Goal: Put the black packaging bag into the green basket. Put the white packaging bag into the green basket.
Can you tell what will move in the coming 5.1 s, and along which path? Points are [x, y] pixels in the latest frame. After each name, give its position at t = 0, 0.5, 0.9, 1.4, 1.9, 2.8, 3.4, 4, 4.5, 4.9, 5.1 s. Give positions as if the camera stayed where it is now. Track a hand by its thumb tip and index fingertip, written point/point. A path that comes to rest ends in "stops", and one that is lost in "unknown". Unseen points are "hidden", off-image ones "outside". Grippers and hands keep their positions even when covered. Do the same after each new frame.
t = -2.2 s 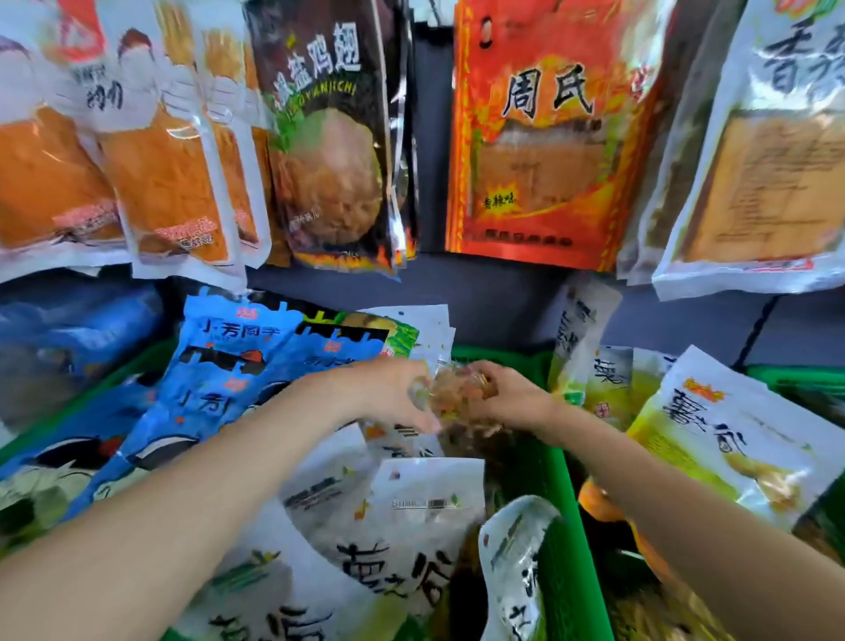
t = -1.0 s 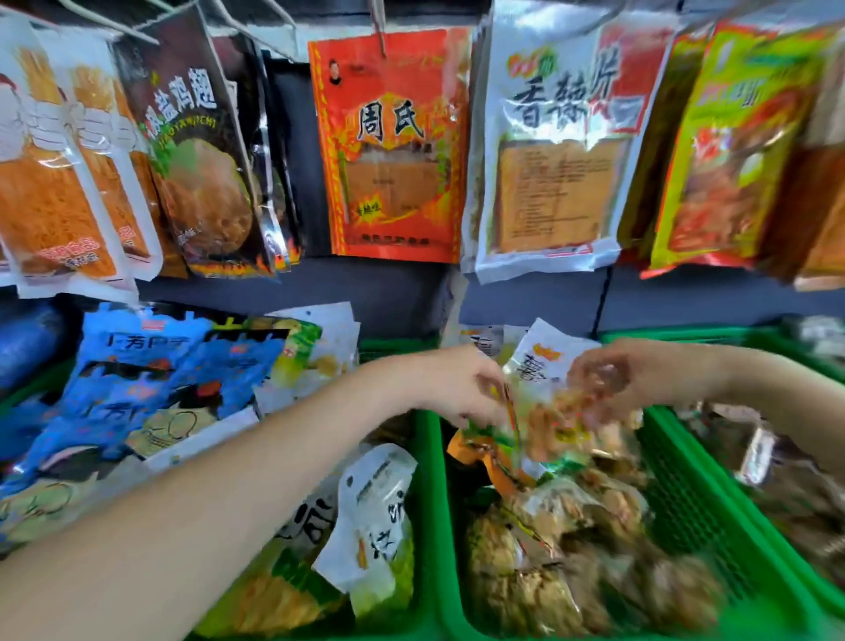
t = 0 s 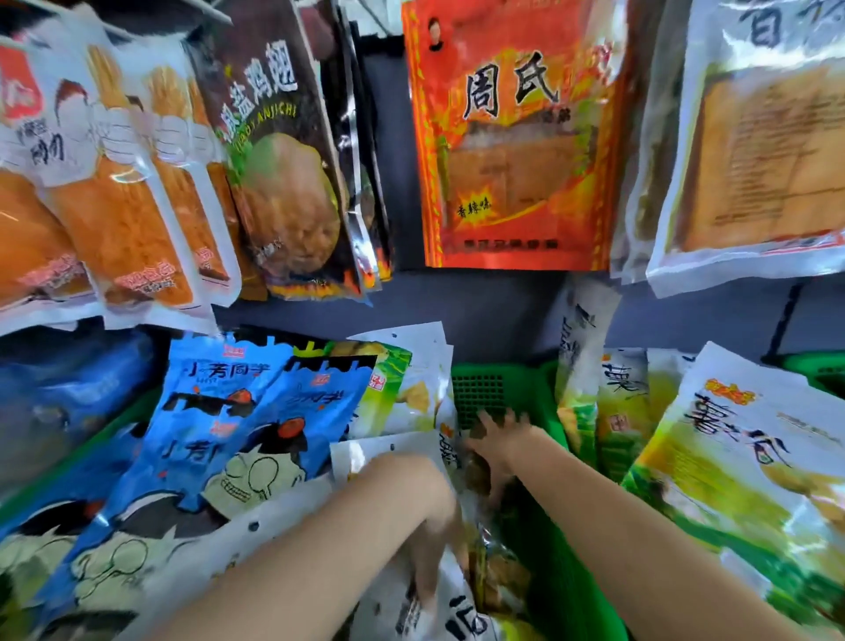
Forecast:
clear packet of dark brown snacks: [481, 463] [500, 416] [777, 387] outside stops
white and yellow chip bag: [753, 476] [753, 476] [753, 476] [765, 469] [759, 484] [492, 402] [486, 402] [501, 415] stops
white and yellow chip bag: hidden hidden hidden hidden hidden [747, 453] [747, 453] [762, 483] [673, 432] [738, 418] [652, 513]
white and yellow chip bag: [442, 601] outside outside outside outside outside outside outside outside outside outside
left hand: [435, 543]/[433, 520] [444, 563]/[463, 521] [685, 481]/[689, 466] outside [650, 541]/[630, 478] [406, 572]/[434, 494] [399, 573]/[425, 499] [407, 523]/[450, 491] [508, 506]/[518, 490] [499, 516]/[494, 498] [484, 530]/[468, 515]
right hand: [494, 493]/[457, 430] [511, 465]/[482, 386] [807, 470]/[830, 360] outside outside/[819, 410] [522, 339]/[499, 314] [501, 498]/[468, 478] [681, 470]/[722, 485] [658, 440]/[730, 408] [738, 477]/[800, 351] [698, 597]/[679, 399]

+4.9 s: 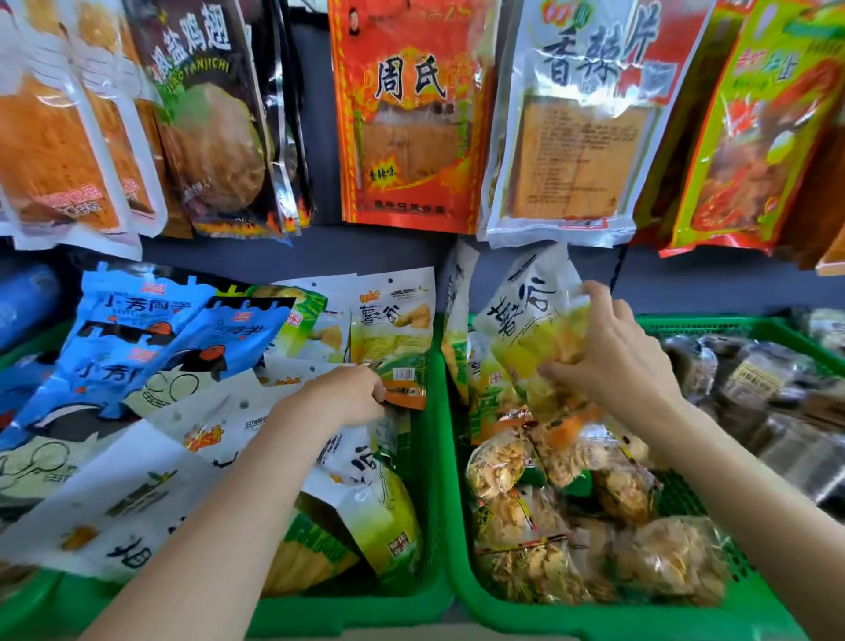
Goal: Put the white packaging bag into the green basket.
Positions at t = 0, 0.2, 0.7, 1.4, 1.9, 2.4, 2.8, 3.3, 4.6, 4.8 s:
white and yellow chip bag: [544, 337] [473, 385] [382, 337] [393, 350] [393, 350] hidden hidden hidden hidden hidden
white and yellow chip bag: hidden hidden [523, 372] [516, 370] [553, 340] [375, 313] [362, 347] [378, 357] stops
white and yellow chip bag: hidden hidden hidden hidden [499, 377] [499, 377] [499, 377] [499, 377] [572, 356] [545, 349]
white and yellow chip bag: [370, 496] [371, 496] [363, 490] [368, 478] [376, 480] [349, 506] [350, 493] [344, 493] [368, 485] [354, 485]
left hand: [383, 407]/[383, 399] [371, 416]/[362, 412] [301, 431]/[307, 422] [348, 383]/[363, 393] [364, 387]/[375, 391] [300, 419]/[300, 421] [313, 408]/[317, 423] [310, 409]/[316, 422] [340, 391]/[356, 408] [334, 391]/[349, 408]
right hand: [533, 369]/[577, 291] [481, 417]/[497, 313] [404, 369]/[387, 314] [496, 343]/[483, 339] [559, 349]/[565, 298] [393, 336]/[397, 281] [395, 390]/[361, 342] [388, 380]/[365, 337] [584, 304]/[544, 299] [549, 287]/[496, 290]

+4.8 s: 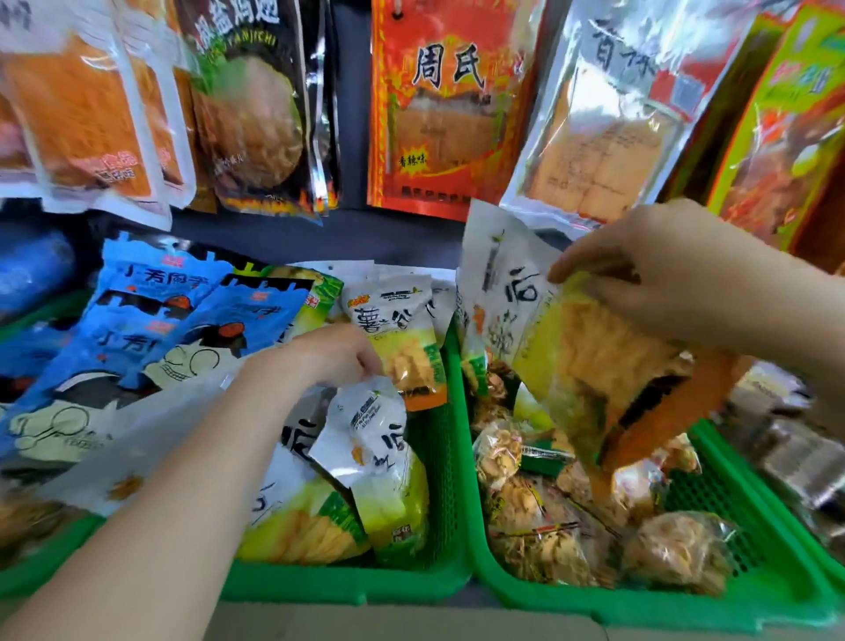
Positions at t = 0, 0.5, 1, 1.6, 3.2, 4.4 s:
white and yellow chip bag: [581, 337] [400, 329] [394, 344] [404, 318] hidden hidden
white and yellow chip bag: [376, 463] [364, 468] [367, 472] [380, 434] [398, 372] [368, 412]
pair of white and yellow chip bags: hidden hidden hidden hidden [259, 343] [401, 286]
white and yellow chip bag: hidden hidden hidden hidden [224, 482] [288, 484]
left hand: [356, 371]/[369, 389] [348, 379]/[366, 389] [338, 382]/[364, 395] [386, 329]/[401, 325] [231, 269]/[206, 277] [329, 428]/[301, 366]
right hand: [590, 278]/[535, 278] [448, 340]/[430, 312] [388, 405]/[380, 316] [395, 405]/[376, 379] [400, 432]/[373, 363] [410, 283]/[446, 273]

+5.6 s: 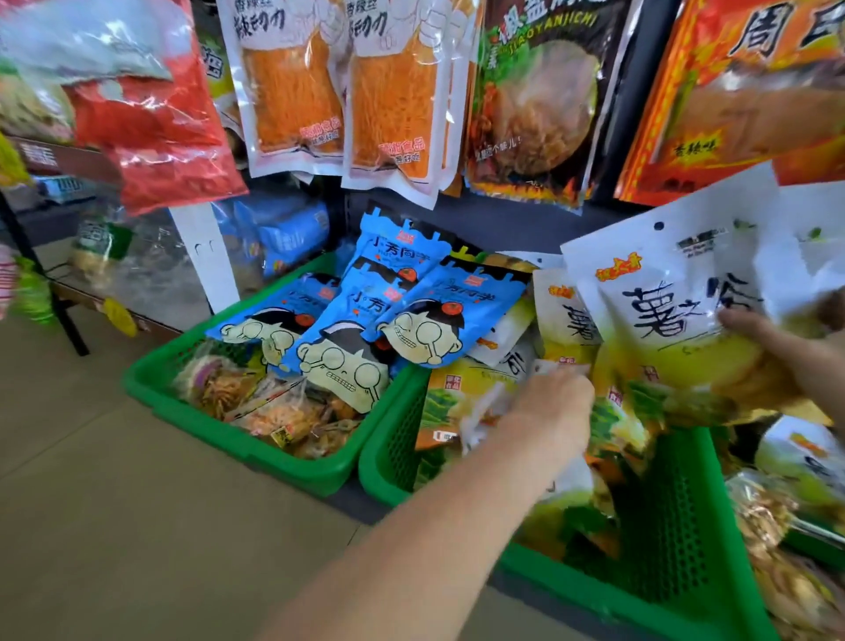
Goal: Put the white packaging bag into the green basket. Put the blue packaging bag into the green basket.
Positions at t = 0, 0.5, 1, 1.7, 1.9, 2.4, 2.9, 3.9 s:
white and yellow chip bag: [621, 410] [621, 410] [621, 410] [621, 410] [621, 410] [621, 410] [613, 443] [622, 403]
pair of white and yellow chip bags: hidden [719, 301] [689, 316] [700, 317] [700, 315] [699, 310] outside [819, 313]
white and yellow chip bag: hidden [490, 370] [479, 424] [474, 425] [457, 408] [454, 398] [441, 402] [441, 402]

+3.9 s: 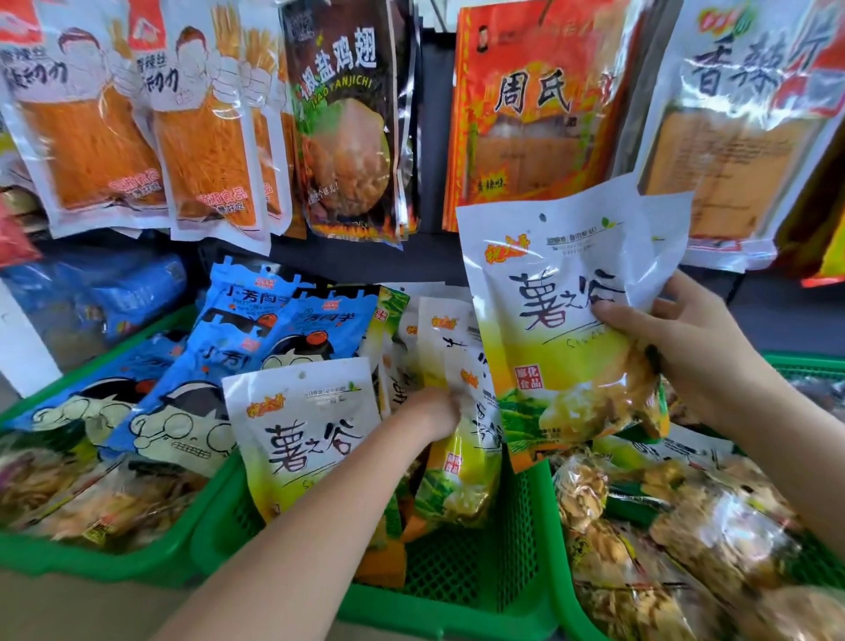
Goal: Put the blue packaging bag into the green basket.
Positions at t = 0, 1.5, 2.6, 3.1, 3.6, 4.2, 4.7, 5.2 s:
white and yellow chip bag: [462, 416] [469, 339] hidden hidden hidden hidden hidden hidden
pair of white and yellow chip bags: [570, 317] [450, 481] [444, 495] [444, 495] [444, 495] hidden hidden hidden
white and yellow chip bag: hidden [332, 436] [464, 350] [476, 355] [494, 345] stops
white and yellow chip bag: hidden [541, 335] [541, 335] [541, 335] [577, 319] [428, 468] [456, 480] [455, 480]
white and yellow chip bag: [660, 463] [660, 463] [660, 463] [660, 463] [660, 463] [660, 463] [639, 465] [674, 457]
left hand: [440, 406]/[439, 405] [267, 394]/[285, 393] [424, 409]/[423, 374] [437, 371]/[444, 324] [419, 368]/[426, 324] [411, 527]/[408, 385] [482, 490]/[489, 387] [520, 446]/[531, 396]
right hand: [598, 303]/[605, 263] [430, 476]/[464, 386] [462, 388]/[428, 341] [530, 392]/[526, 384] [594, 269]/[585, 283] [453, 537]/[445, 399] [587, 417]/[563, 404] [662, 431]/[620, 426]

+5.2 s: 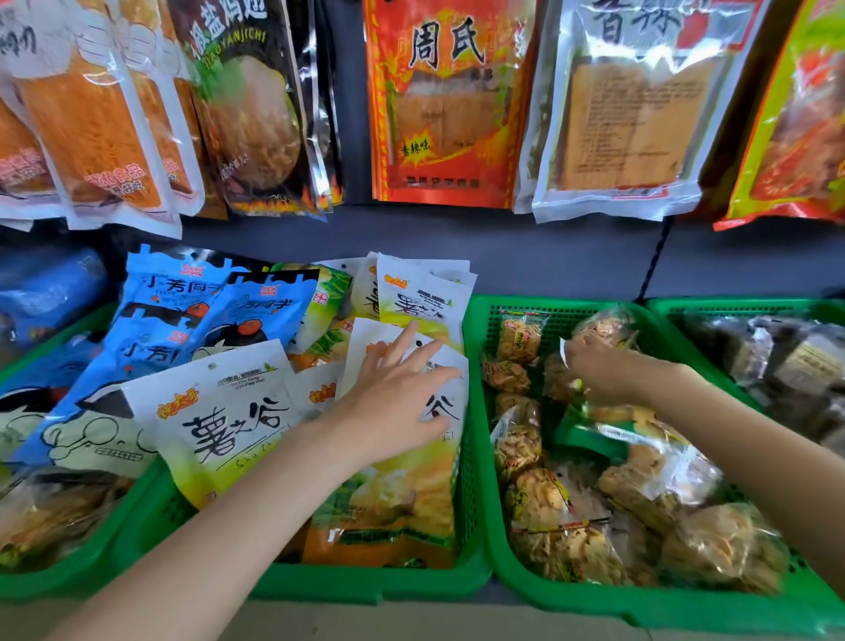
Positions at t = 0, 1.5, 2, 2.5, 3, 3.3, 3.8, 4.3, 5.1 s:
white and yellow chip bag: [607, 403] [333, 289] stops
clear packet of golden crisps: [660, 482] hidden [659, 495] [661, 435] [633, 400] [636, 409] hidden hidden hidden
clear packet of golden crisps: [541, 502] [541, 502] [556, 506] [573, 519] [560, 475] [561, 490] [554, 473] [554, 473] hidden
clear packet of golden crisps: [720, 549] [720, 549] [720, 549] [720, 549] [720, 549] [704, 525] [610, 371] [593, 388] hidden
left hand: [455, 408]/[466, 360] [301, 325]/[301, 291] [559, 502]/[556, 426] [580, 524]/[556, 488] [568, 445]/[584, 408] [569, 489]/[586, 435] [542, 424]/[542, 400] [551, 385]/[563, 385] [203, 354]/[218, 333]
right hand: [595, 380]/[559, 380] [415, 313]/[398, 297] [629, 552]/[562, 485] [635, 420]/[614, 394] [648, 354]/[652, 316] [763, 579]/[665, 497] [642, 350]/[627, 312] [617, 338]/[580, 329] [300, 433]/[303, 385]

